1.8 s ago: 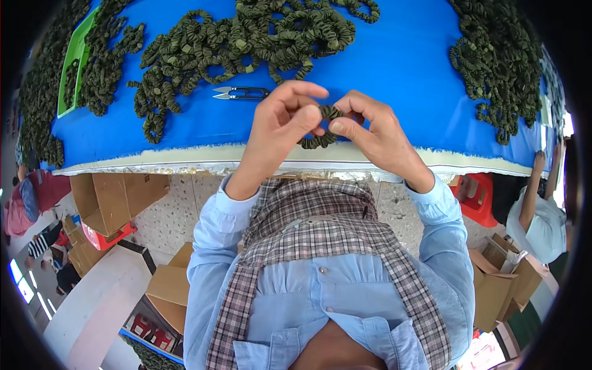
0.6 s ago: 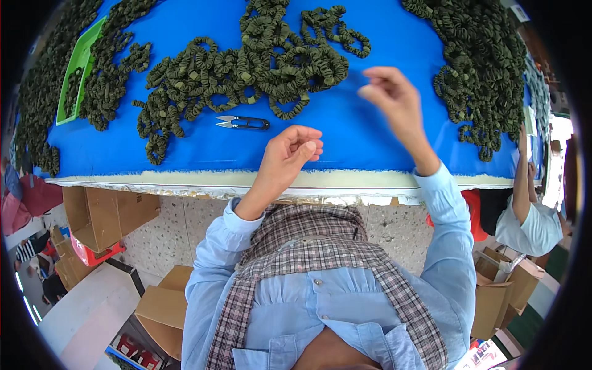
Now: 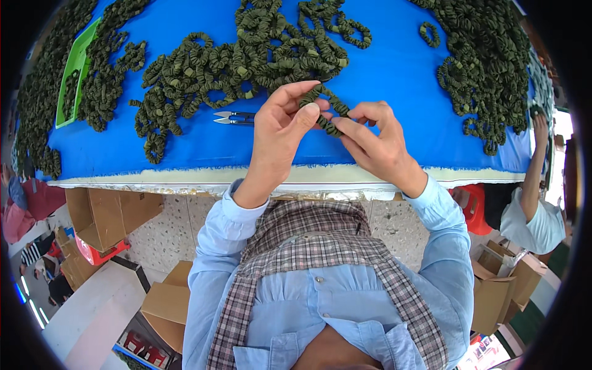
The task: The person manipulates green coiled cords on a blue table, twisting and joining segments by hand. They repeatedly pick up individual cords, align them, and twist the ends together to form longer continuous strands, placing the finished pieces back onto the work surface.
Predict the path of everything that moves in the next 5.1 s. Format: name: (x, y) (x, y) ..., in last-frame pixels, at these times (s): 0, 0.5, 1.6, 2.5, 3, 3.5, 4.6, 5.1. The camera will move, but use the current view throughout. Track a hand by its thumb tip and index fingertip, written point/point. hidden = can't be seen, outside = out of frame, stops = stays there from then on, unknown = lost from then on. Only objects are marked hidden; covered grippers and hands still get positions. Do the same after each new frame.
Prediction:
dark green ruched elastic loop: (429, 35) (437, 35) (444, 48) (444, 48) hidden hidden hidden hidden
dark green ruched elastic loop: (325, 110) (332, 113) (332, 125) (340, 135) (344, 154) (341, 153) (354, 149) (353, 137)
left hand: (318, 105)/(314, 85) (321, 110)/(320, 89) (313, 115)/(315, 110) (337, 134)/(330, 118) (326, 131)/(322, 130) (333, 128)/(332, 134) (340, 147)/(344, 139) (322, 144)/(331, 135)
right hand: (344, 131)/(340, 122) (414, 38)/(425, 28) (351, 121)/(352, 119) (342, 156)/(349, 138) (365, 158)/(361, 135) (357, 149)/(356, 145) (366, 133)/(368, 143) (388, 118)/(388, 126)

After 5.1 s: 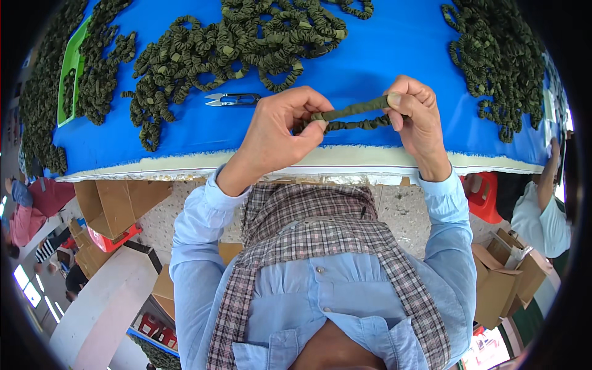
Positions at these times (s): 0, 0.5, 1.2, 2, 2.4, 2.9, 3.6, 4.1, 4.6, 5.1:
dark green ruched elastic loop: (353, 116) (345, 115) (334, 109) (334, 115) (337, 109) (341, 108) (340, 110) (343, 107) (349, 111) (342, 106)
left hand: (319, 124)/(328, 114) (335, 118)/(341, 97) (349, 113)/(347, 92) (328, 117)/(331, 105) (351, 114)/(347, 100) (321, 114)/(319, 101) (355, 115)/(350, 101) (321, 114)/(320, 106) (332, 90)/(337, 80) (318, 85)/(328, 85)
right hand: (393, 96)/(393, 105) (358, 106)/(357, 108) (355, 95)/(355, 103) (349, 112)/(345, 111) (363, 98)/(361, 107) (370, 93)/(368, 102) (367, 101)/(366, 110) (372, 92)/(370, 99) (361, 88)/(350, 95) (369, 83)/(362, 101)

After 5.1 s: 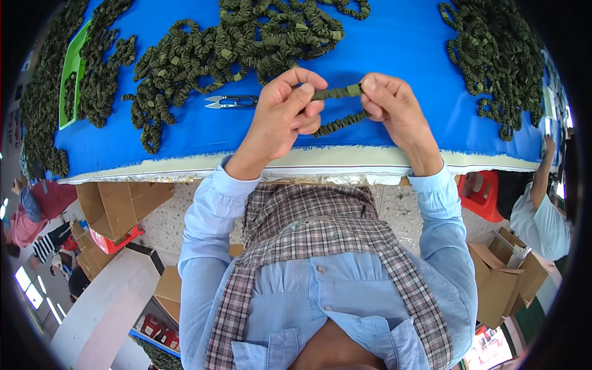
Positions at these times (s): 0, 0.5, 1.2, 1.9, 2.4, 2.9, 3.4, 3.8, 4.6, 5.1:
dark green ruched elastic loop: (339, 107) (334, 106) (334, 113) (346, 112) (328, 116) (329, 107) (327, 115) (333, 109) (331, 113) (329, 114)
left hand: (315, 86)/(325, 86) (345, 102)/(341, 99) (326, 113)/(331, 99) (333, 116)/(328, 110) (318, 117)/(332, 92) (317, 99)/(324, 87) (317, 102)/(323, 94) (311, 105)/(322, 90) (336, 113)/(332, 103) (319, 107)/(319, 104)
right hand: (365, 83)/(359, 102) (359, 89)/(362, 108) (352, 103)/(351, 112) (374, 90)/(376, 106) (341, 116)/(343, 119) (351, 97)/(343, 112) (342, 111)/(337, 120) (363, 92)/(362, 105) (360, 99)/(362, 112) (355, 101)/(355, 110)

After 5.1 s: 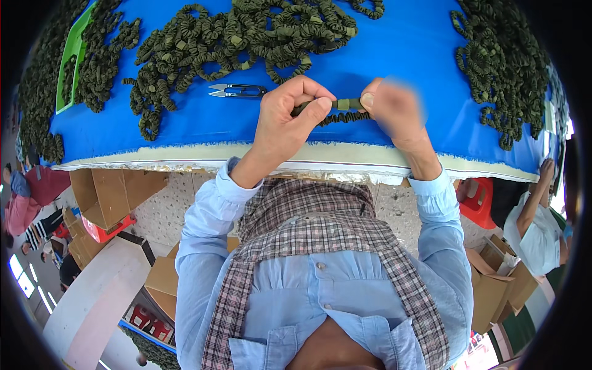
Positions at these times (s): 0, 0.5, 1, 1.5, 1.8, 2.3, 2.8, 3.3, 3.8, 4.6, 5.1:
dark green ruched elastic loop: (340, 109) (336, 113) (339, 112) (355, 89) (467, 74) (455, 73) stops
dark green ruched elastic loop: (368, 6) (368, 6) (368, 6) (368, 6) (368, 6) (377, 9) (350, 87) (350, 77) (347, 78) (347, 101) (356, 116)
left hand: (330, 101)/(329, 99) (352, 113)/(347, 106) (340, 116)/(330, 107) (338, 95)/(341, 75) (328, 106)/(333, 91) (323, 107)/(330, 98) (335, 80)/(334, 58) (322, 84)/(329, 62) (320, 82)/(323, 65) (345, 86)/(345, 83) (344, 94)/(348, 91)
right hand: (366, 98)/(364, 108) (364, 104)/(360, 112) (365, 104)/(365, 113) (371, 95)/(371, 92) (483, 73)/(486, 71) (380, 22)/(380, 12) (370, 80)/(358, 83) (376, 60)/(359, 71) (378, 60)/(360, 75) (362, 97)/(350, 100) (380, 103)/(367, 93)

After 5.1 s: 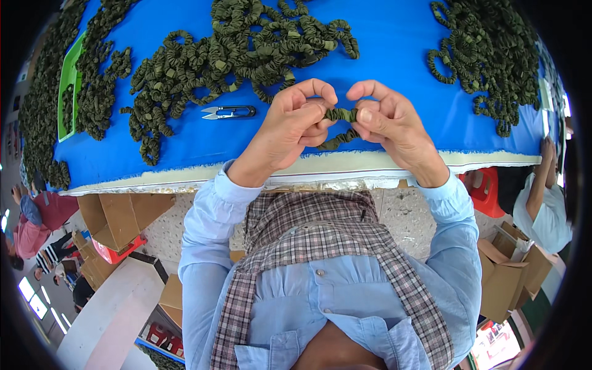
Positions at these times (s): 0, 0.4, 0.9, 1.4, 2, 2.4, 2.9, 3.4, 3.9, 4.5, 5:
dark green ruched elastic loop: (339, 127) (344, 128) (355, 127) (348, 125) (340, 129) (338, 124) (321, 130) (326, 133) (331, 131) (335, 121) (341, 115)
left hand: (328, 106)/(331, 103) (307, 117)/(316, 107) (351, 117)/(350, 109) (331, 118)/(331, 117) (314, 116)/(329, 107) (344, 126)/(342, 117) (310, 131)/(319, 115) (343, 142)/(346, 123) (310, 133)/(316, 125) (322, 109)/(330, 96) (338, 102)/(334, 96)
right hand: (363, 111)/(350, 102) (374, 115)/(369, 114) (375, 114)/(374, 121) (382, 110)/(380, 114) (375, 113)/(373, 123) (366, 112)/(364, 124) (353, 123)/(356, 127) (358, 124)/(354, 131) (370, 117)/(366, 126) (357, 107)/(349, 122) (369, 92)/(367, 111)

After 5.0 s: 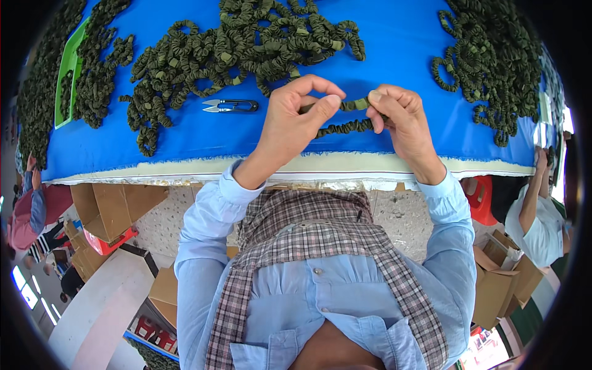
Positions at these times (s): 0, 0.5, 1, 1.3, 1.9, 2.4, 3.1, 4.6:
dark green ruched elastic loop: (348, 115) (344, 115) (336, 123) (337, 119) (340, 117) (330, 119) stops
left hand: (342, 102)/(339, 96) (345, 112)/(343, 110) (336, 117)/(337, 111) (309, 109)/(330, 99) (340, 118)/(333, 116) (329, 120)/(331, 103) (322, 103)/(333, 90) (320, 121)/(323, 109)
right hand: (374, 94)/(371, 113) (366, 98)/(366, 117) (350, 115)/(355, 129) (361, 106)/(359, 115) (363, 103)/(363, 116) (345, 120)/(348, 122) (349, 104)/(346, 111) (358, 111)/(363, 120)

